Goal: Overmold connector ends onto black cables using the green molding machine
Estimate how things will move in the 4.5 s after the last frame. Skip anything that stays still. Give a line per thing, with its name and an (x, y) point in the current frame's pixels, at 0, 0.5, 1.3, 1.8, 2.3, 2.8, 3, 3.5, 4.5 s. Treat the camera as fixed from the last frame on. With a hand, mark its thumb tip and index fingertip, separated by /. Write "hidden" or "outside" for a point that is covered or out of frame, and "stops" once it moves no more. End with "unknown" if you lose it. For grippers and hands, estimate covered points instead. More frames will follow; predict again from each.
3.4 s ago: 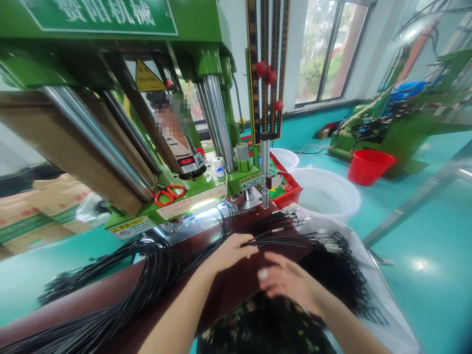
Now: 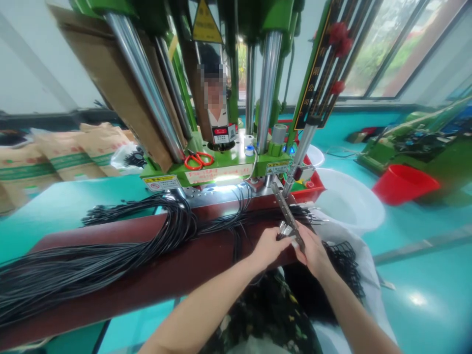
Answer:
bunch of black cables with metal plugs: (282, 238) (277, 236) (276, 239) (273, 251) (271, 254) (269, 252) (267, 253) (264, 254) hidden
metal jig bar: (286, 211) (287, 213) (281, 215) (281, 215) (279, 215) (279, 219) (277, 218) (277, 219) (276, 224)
left hand: (292, 238)/(288, 240) (286, 228)/(285, 233) (290, 234)/(282, 237) (284, 224)/(276, 230) (281, 222)/(276, 229) (279, 219)/(270, 226) (278, 220)/(269, 226) (262, 212)/(261, 222) unknown
right hand: (299, 226)/(291, 220) (297, 228)/(292, 220) (294, 231)/(287, 223) (296, 231)/(290, 224) (293, 233)/(287, 225) stops

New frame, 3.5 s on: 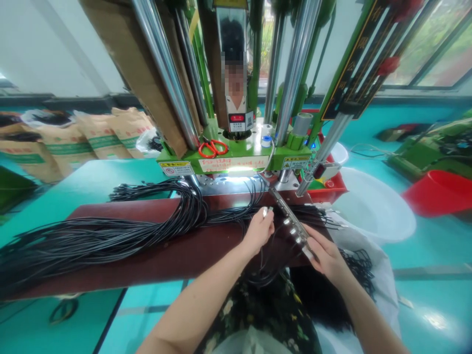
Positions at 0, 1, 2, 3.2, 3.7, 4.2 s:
bunch of black cables with metal plugs: (273, 254) hidden (271, 257) (270, 258) (269, 258) (281, 237)
right hand: (306, 236)/(300, 225) (304, 237)/(297, 226) (305, 239)/(297, 228) (302, 240)/(295, 228) (302, 243)/(293, 228) (310, 225)/(306, 221)

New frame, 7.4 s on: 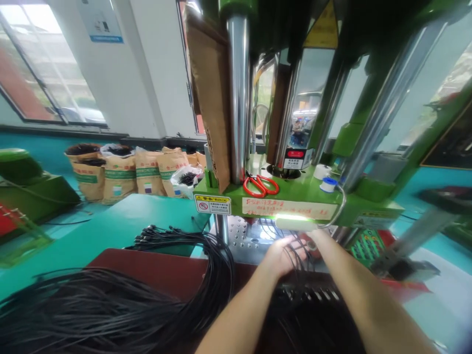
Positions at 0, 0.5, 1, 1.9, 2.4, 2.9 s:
metal jig bar: (313, 293) (313, 293) (313, 293) (303, 288) (304, 279) (311, 280)
bunch of black cables with molded plugs: (299, 256) (296, 252) (297, 268) (182, 257) (214, 248) (228, 266)
left hand: (294, 237)/(299, 237) (292, 229)/(304, 229) (301, 251)/(303, 255) (163, 244)/(159, 253) (193, 232)/(189, 240) outside/(305, 353)

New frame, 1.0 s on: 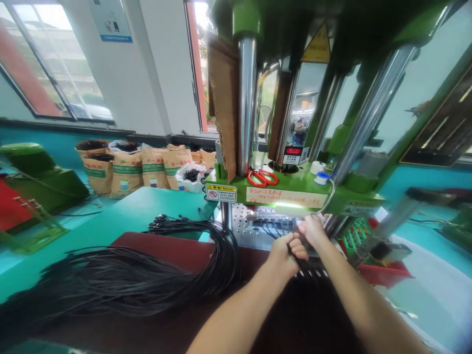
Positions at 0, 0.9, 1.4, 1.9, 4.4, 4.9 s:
bunch of black cables with metal plugs: (310, 297) (310, 297) (310, 297) (307, 297) (285, 241) (286, 240)
metal jig bar: (311, 272) (298, 268) (299, 263) (304, 262) hidden hidden
bunch of black cables with molded plugs: (292, 250) (193, 238) (219, 234) (233, 246) hidden hidden
left hand: (296, 235)/(297, 238) (178, 226)/(176, 233) (201, 219)/(198, 226) (328, 346)/(296, 316) (265, 219)/(265, 216) (273, 218)/(269, 215)
right hand: (304, 207)/(300, 212) (313, 256)/(312, 250) (335, 268)/(320, 261) (339, 262)/(330, 263) (292, 215)/(286, 212) (288, 219)/(285, 215)

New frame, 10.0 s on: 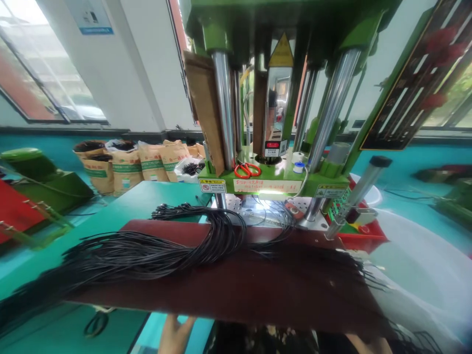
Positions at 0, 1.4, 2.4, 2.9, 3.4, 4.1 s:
bunch of black cables with metal plugs: hidden hidden (307, 252) (302, 304) (314, 347) (344, 346)
left hand: (194, 309)/(187, 301) (191, 323)/(181, 315) (289, 256)/(285, 258) (274, 299)/(282, 302) outside (364, 350)/(353, 353)
right hand: (348, 320)/(352, 306) (348, 328)/(350, 316) outside/(331, 353) (388, 294)/(368, 278) outside/(289, 338) (388, 299)/(357, 280)

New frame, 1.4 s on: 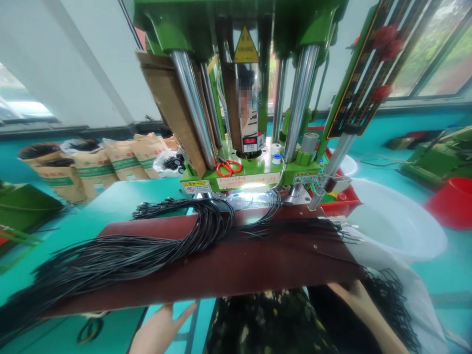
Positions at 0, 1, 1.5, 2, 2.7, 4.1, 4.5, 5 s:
metal jig bar: hidden hidden hidden hidden hidden hidden (287, 205) (285, 215)
bunch of black cables with metal plugs: hidden (292, 224) (290, 269) (300, 300) (324, 294) (319, 314) (282, 279) (279, 279)
left hand: (191, 306)/(181, 301) (276, 231)/(273, 233) (265, 270)/(273, 270) outside/(299, 336) (340, 294)/(332, 297) (331, 272)/(334, 292) (288, 248)/(286, 257) (287, 248)/(283, 255)
right hand: (330, 279)/(332, 270) (333, 327)/(315, 302) (359, 246)/(343, 236) (292, 309)/(278, 299) (359, 250)/(335, 239) (309, 267)/(293, 251) (289, 208)/(282, 201) (303, 225)/(302, 224)

